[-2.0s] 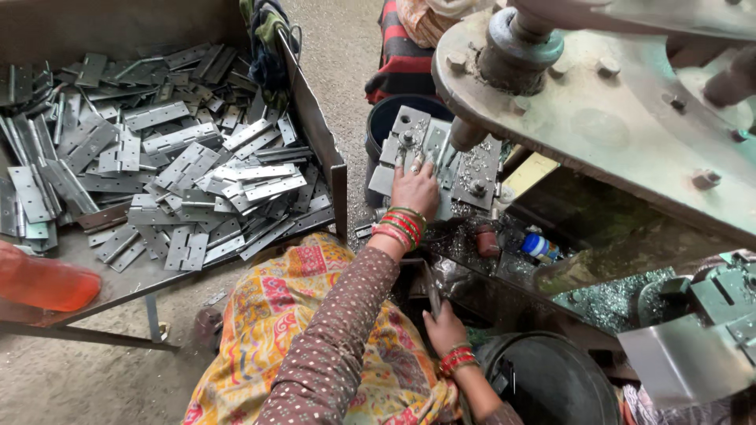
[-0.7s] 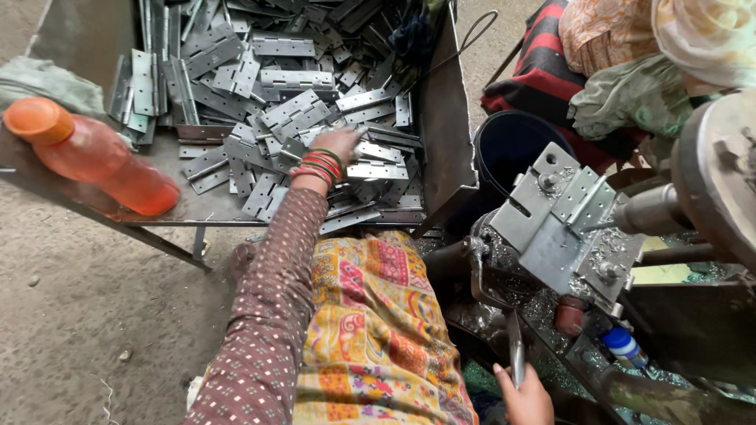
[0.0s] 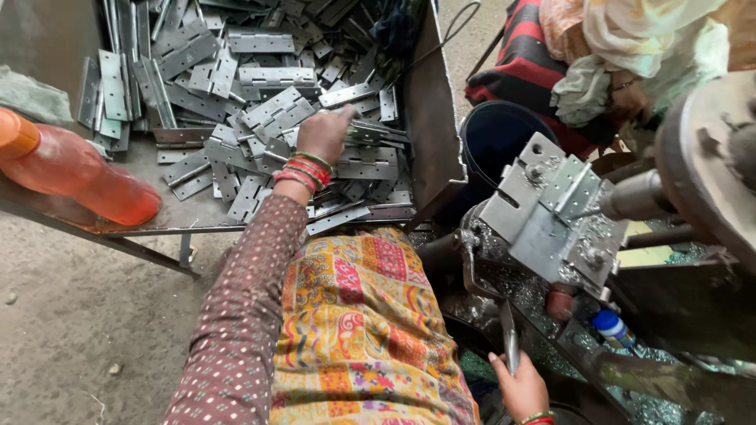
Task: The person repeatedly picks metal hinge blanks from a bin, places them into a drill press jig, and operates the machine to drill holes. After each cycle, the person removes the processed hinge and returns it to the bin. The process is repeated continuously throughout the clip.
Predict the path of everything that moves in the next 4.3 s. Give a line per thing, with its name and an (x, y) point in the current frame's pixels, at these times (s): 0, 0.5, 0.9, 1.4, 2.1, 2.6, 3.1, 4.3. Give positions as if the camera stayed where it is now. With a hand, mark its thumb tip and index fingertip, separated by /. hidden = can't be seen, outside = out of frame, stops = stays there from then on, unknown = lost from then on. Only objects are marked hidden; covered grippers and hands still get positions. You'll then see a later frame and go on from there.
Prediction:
steel butt hinge: (571, 189) (571, 189) (571, 189) (586, 182) (593, 191) (588, 183) hidden hidden
steel butt hinge: (360, 128) (496, 231) (576, 280) (572, 251) (571, 259) (570, 252) (570, 254) (589, 215)
metal drill press lever: (509, 334) (502, 335) (500, 334) (501, 332) (489, 336) (492, 325) (479, 335) (477, 335)
left hand: (338, 126)/(348, 113) (439, 206)/(437, 194) (522, 282)/(518, 250) (535, 266)/(530, 249) (531, 272)/(528, 257) (530, 263)/(523, 251) (524, 262)/(519, 249) (535, 242)/(534, 231)
right hand: (491, 355)/(502, 364) (486, 351)/(503, 361) (483, 353)/(506, 361) (486, 349)/(503, 356) (479, 353)/(490, 356) (477, 347)/(492, 354) (471, 349)/(484, 351) (467, 349)/(480, 348)

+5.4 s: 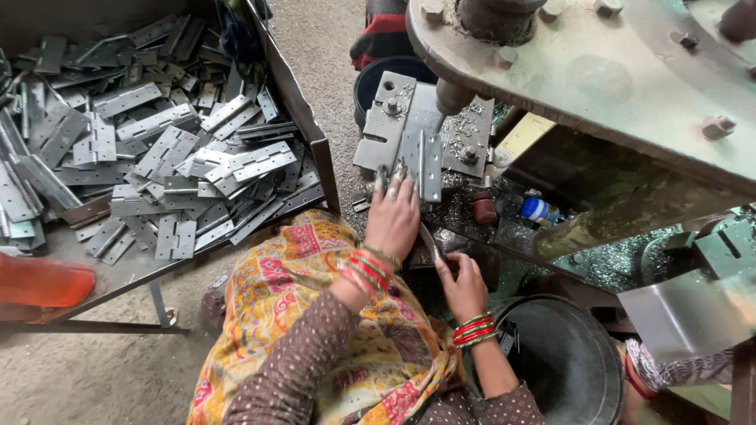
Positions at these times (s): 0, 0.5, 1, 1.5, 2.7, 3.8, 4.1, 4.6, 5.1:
steel butt hinge: (421, 165) (422, 135) (426, 168) (423, 161) (423, 149) (427, 119) (424, 111) (435, 101) (432, 107)
metal drill press lever: (430, 246) (436, 246) (435, 248) (437, 252) (428, 263) (430, 262) (423, 263) (430, 264) (448, 252)
left hand: (411, 202)/(410, 188) (435, 151)/(424, 149) (425, 188)/(411, 164) (427, 184)/(413, 171) (424, 176)/(409, 163) (422, 146)/(417, 143) (418, 152)/(415, 148) (428, 134)/(427, 129) (316, 154)/(301, 137)
right hand: (438, 257)/(451, 253) (442, 259)/(453, 256) (439, 261)/(453, 257) (426, 273)/(452, 262) (418, 278)/(430, 275) (423, 280)/(440, 279) (418, 281)/(434, 276) (428, 283)/(441, 282) (438, 277)/(455, 281)

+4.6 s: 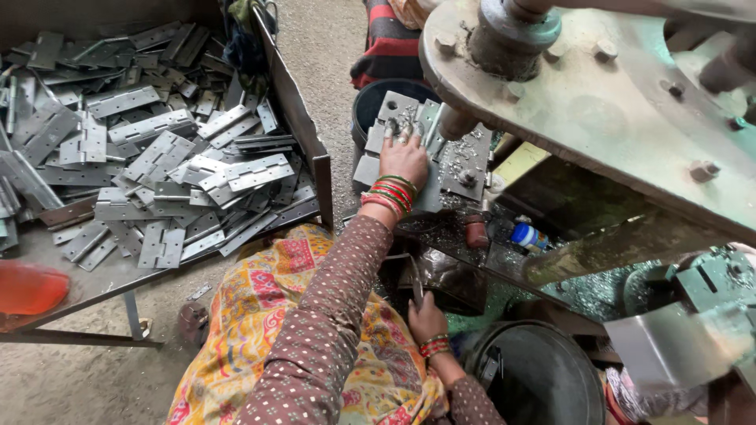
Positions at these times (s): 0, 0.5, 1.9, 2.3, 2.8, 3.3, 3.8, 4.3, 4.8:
steel butt hinge: (259, 171) (259, 171) (334, 165) (320, 155) (389, 187) (416, 196) (418, 177) stops
metal drill press lever: (416, 283) (435, 273) (429, 277) (428, 274) (426, 278) (429, 276) (421, 288) (424, 280) (429, 282)
left hand: (421, 158)/(420, 152) (312, 170)/(297, 152) (306, 165)/(310, 174) (288, 161)/(297, 164) (380, 187)/(367, 192) (431, 230)/(409, 203) (423, 202)/(409, 183) (419, 205)/(411, 186) (417, 197)/(409, 185)
right hand: (413, 302)/(426, 301) (424, 298)/(441, 302) (420, 300)/(436, 301) (418, 297)/(434, 298) (418, 299)/(434, 299) (418, 296)/(440, 295) (413, 302)/(426, 301) (417, 301)/(434, 299) (420, 306)/(439, 302)

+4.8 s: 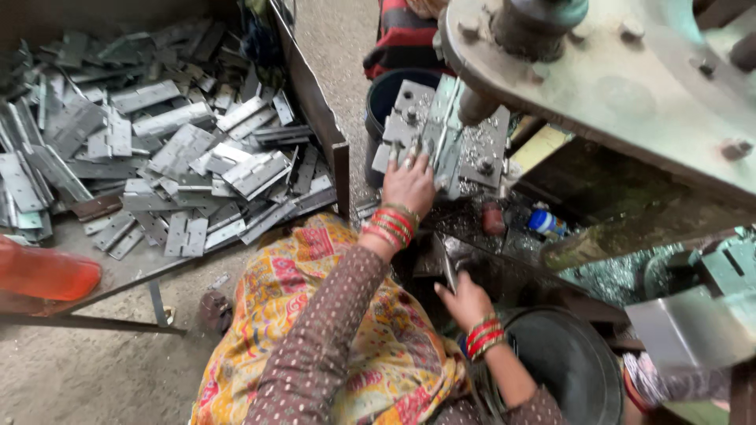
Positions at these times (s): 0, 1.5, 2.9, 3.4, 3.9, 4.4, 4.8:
steel butt hinge: (436, 153) (445, 116) (440, 175) (418, 139) (415, 159) (438, 164) (442, 158)
metal drill press lever: (446, 266) (435, 272) (444, 248) (449, 262) (449, 258) (443, 252) (434, 273)
left hand: (435, 179)/(427, 167) (434, 141)/(435, 135) (431, 201)/(428, 189) (416, 144)/(401, 142) (401, 158)/(395, 132) (440, 188)/(430, 172) (439, 181)/(431, 170)
right hand: (438, 289)/(457, 285) (426, 289)/(442, 287) (451, 265)/(467, 259) (463, 263)/(473, 257) (459, 265)/(472, 260) (453, 266)/(467, 260) (430, 284)/(444, 284)

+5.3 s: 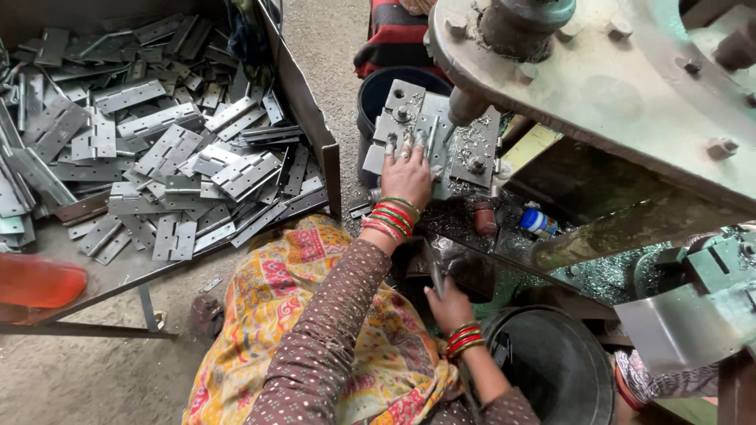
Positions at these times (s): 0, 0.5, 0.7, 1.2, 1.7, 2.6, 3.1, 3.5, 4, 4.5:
steel butt hinge: (430, 142) (433, 137) (437, 125) (439, 117) (434, 111) stops
steel butt hinge: hidden hidden hidden hidden hidden (172, 155) (172, 155) (184, 154) (189, 158) (260, 133)
metal drill press lever: (433, 270) (439, 263) (430, 273) (440, 266) (439, 269) (446, 256) (445, 260) (443, 255) (442, 257) (438, 264)
left hand: (425, 166)/(422, 156) (422, 172)/(423, 161) (429, 159)/(428, 151) (428, 146)/(428, 142) (417, 162)/(417, 142) (252, 170)/(249, 158) (251, 175)/(220, 148) (251, 178)/(241, 168) (251, 177)/(245, 170) (276, 149)/(280, 140)
right hand: (428, 285)/(444, 283) (432, 289)/(451, 291) (426, 289)/(440, 291) (434, 288)/(451, 289) (426, 287)/(441, 281) (438, 271)/(458, 265) (437, 277)/(452, 273) (434, 274)/(448, 274) stops

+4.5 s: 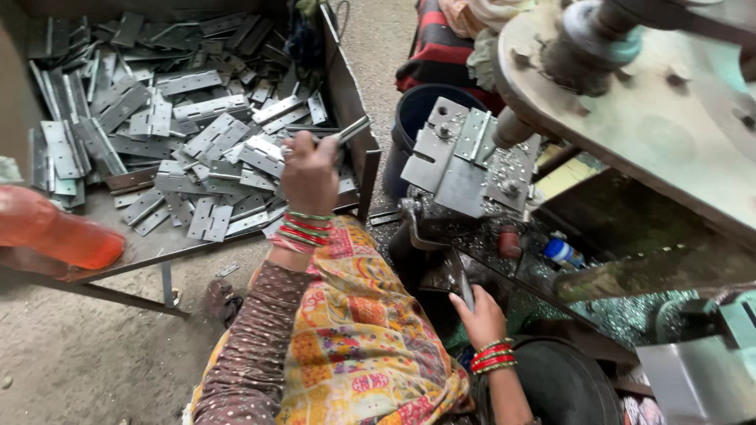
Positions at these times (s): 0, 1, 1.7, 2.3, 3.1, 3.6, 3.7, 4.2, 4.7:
steel butt hinge: (343, 133) (480, 179) (478, 158) (485, 147) (495, 137) (494, 208) (497, 222) (468, 182) (484, 189)
metal drill press lever: (462, 281) (450, 286) (446, 287) (448, 287) (447, 288) (461, 279) (463, 278) (459, 276) (461, 269)
left hand: (326, 150)/(331, 142) (459, 202)/(452, 189) (460, 182)/(457, 176) (468, 176)/(463, 170) (464, 162)/(463, 162) (456, 231)/(457, 212) (456, 234)/(459, 216) (460, 193)/(466, 172) (468, 209)/(456, 194)
right hand: (454, 294)/(469, 288) (441, 304)/(459, 298) (438, 302)/(453, 301) (440, 304)/(454, 304) (437, 303)/(449, 303) (471, 282)/(484, 277) (472, 283)/(486, 278) (470, 285)/(485, 280) (468, 287)/(482, 284)

